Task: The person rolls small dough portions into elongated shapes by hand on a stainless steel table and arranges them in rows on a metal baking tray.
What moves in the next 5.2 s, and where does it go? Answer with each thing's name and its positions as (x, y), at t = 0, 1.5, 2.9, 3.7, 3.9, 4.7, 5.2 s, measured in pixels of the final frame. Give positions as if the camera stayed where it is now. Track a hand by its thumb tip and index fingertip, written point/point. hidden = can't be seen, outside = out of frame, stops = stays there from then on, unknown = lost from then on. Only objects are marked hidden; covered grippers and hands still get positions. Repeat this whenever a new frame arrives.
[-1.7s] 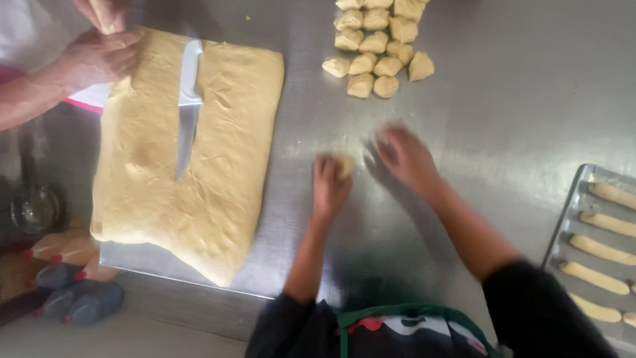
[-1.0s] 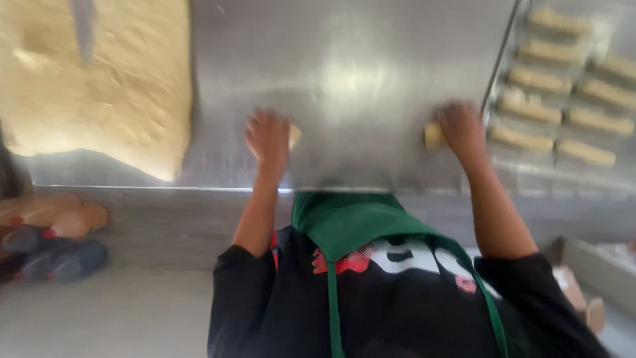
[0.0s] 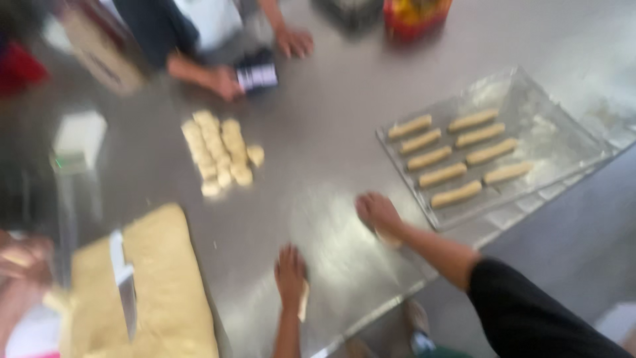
small dough piece: (302, 298) (298, 303) (295, 279) (295, 279) (295, 279) (349, 260) (322, 237)
small dough piece: (390, 239) (388, 234) hidden (456, 133) (452, 127) hidden hidden
left hand: (302, 265)/(291, 251) (314, 299)/(289, 282) (375, 227)/(356, 210) (428, 177)/(423, 166) (420, 165)/(417, 154) (350, 290)/(337, 274) (340, 273)/(329, 257)
right hand: (357, 213)/(357, 207) (374, 258)/(373, 231) (369, 225)/(366, 209) (461, 156)/(460, 151) (467, 150)/(465, 141) (354, 285)/(345, 265) (323, 264)/(321, 237)

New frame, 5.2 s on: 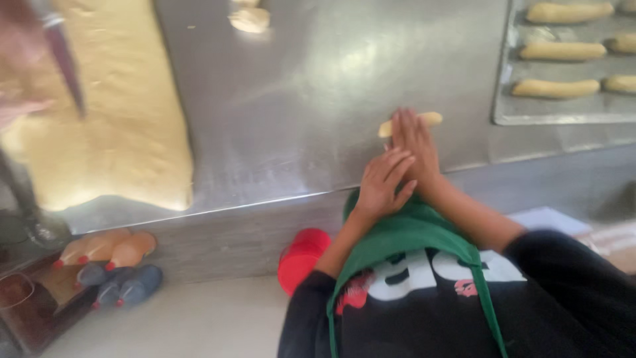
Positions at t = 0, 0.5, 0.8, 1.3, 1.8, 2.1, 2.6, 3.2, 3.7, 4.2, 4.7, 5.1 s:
small dough piece: (410, 124) (426, 136) (439, 166) (462, 215) outside outside outside stops
small dough piece: outside outside outside outside outside outside outside outside (337, 58) (344, 137) (388, 139) (393, 156)
small dough piece: outside outside outside outside outside outside outside outside outside (321, 132) (216, 194) (236, 184)
left hand: (406, 173)/(404, 150) (416, 121)/(398, 90) (407, 143)/(389, 121) (384, 198)/(383, 181) (609, 201)/(618, 182) (547, 162)/(563, 142) (261, 156)/(256, 148) (280, 142)/(259, 126) outside (320, 124)/(310, 109) (207, 156)/(185, 141) (267, 157)/(236, 131)
right hand: (383, 140)/(398, 106) (384, 128)/(387, 97) (404, 148)/(406, 120) (430, 193)/(427, 175) outside outside (331, 59)/(328, 27) (295, 82)/(292, 72) (394, 195)/(393, 186) (328, 132)/(350, 110) (406, 123)/(411, 96) (367, 139)/(388, 100)

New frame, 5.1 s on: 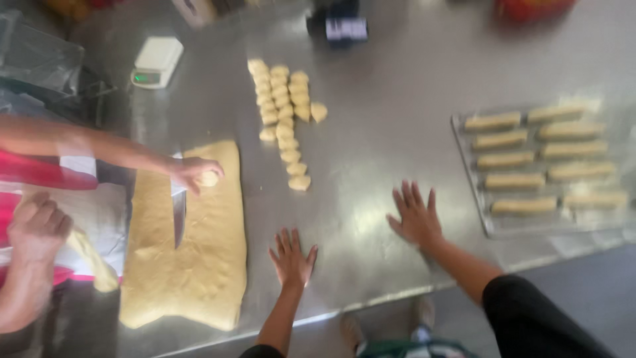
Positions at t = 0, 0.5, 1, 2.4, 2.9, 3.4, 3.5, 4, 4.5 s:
small dough piece: (409, 215) (421, 233) (409, 189) (426, 219) (429, 202) (403, 212) (404, 205) (405, 264) (614, 203)
small dough piece: (293, 250) (304, 258) (286, 233) (282, 277) (323, 252) (304, 254) stops
left hand: (313, 242)/(290, 225) (303, 207)/(289, 195) (300, 234)/(291, 228) (314, 245)/(297, 229) (372, 244)/(356, 218) (411, 205)/(400, 182) (405, 185)/(392, 165) (384, 273)/(389, 253) (580, 211)/(580, 199)
right hand: (388, 213)/(396, 188) (384, 188)/(393, 185) (399, 197)/(402, 189) (402, 208)/(416, 188) (404, 179)/(413, 162) (387, 203)/(388, 180) (383, 186)/(387, 164) (426, 274)/(418, 259) outside

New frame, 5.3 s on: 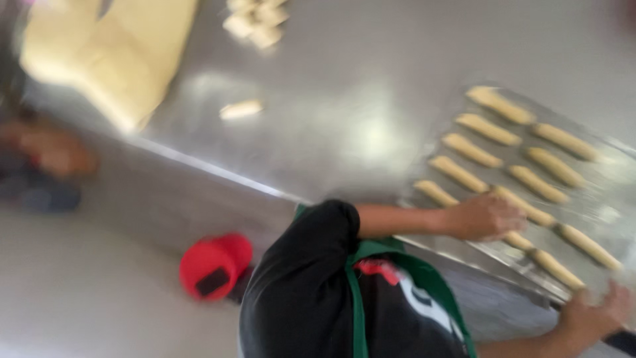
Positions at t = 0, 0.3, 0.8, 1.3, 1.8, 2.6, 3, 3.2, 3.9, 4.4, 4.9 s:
small dough piece: (241, 109) (241, 109) (308, 113) (388, 121) (327, 114) (328, 159) (422, 136) (566, 174) (612, 191) stops
small dough piece: hidden hidden hidden hidden hidden (249, 11) (249, 11) (249, 11) (249, 11) (249, 11) (263, 45)
small dough piece: hidden hidden hidden hidden hidden (272, 21) (272, 21) (272, 21) (272, 21) (272, 21) outside
left hand: (504, 235)/(518, 222) (288, 131)/(289, 115) (303, 129)/(307, 115) (315, 131)/(314, 116) (343, 93)/(338, 67) (322, 169)/(321, 146) (394, 140)/(403, 127) (527, 172)/(542, 159) (514, 129)/(525, 119) (272, 28)/(257, 1) (264, 62)/(260, 43)
right hand: (575, 282)/(599, 273) (417, 150)/(421, 134) (328, 128)/(326, 114) (375, 100)/(403, 83) (331, 101)/(340, 77) (334, 172)/(342, 152) (444, 151)/(448, 144) (589, 189)/(597, 183) (560, 147)/(564, 135) (478, 112)/(483, 109) (306, 13)/outside

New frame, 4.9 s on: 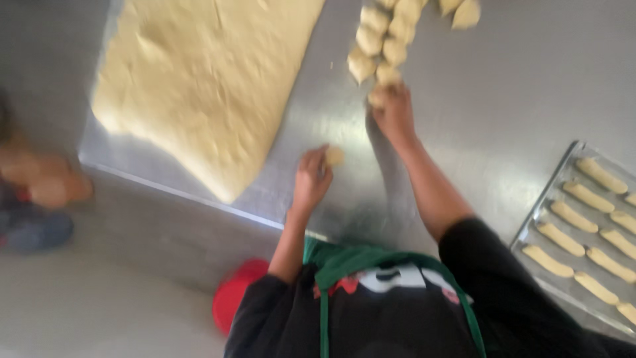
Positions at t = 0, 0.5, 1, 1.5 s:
small dough piece: (334, 156) (339, 181) (351, 174) hidden
small dough piece: (380, 97) (459, 214) (466, 212) hidden
left hand: (327, 169)/(327, 150) (353, 180)/(336, 153) (383, 143)/(377, 117) (369, 167)/(363, 142)
right hand: (378, 116)/(379, 102) (463, 204)/(474, 186) (474, 172)/(477, 154) (463, 189)/(476, 179)

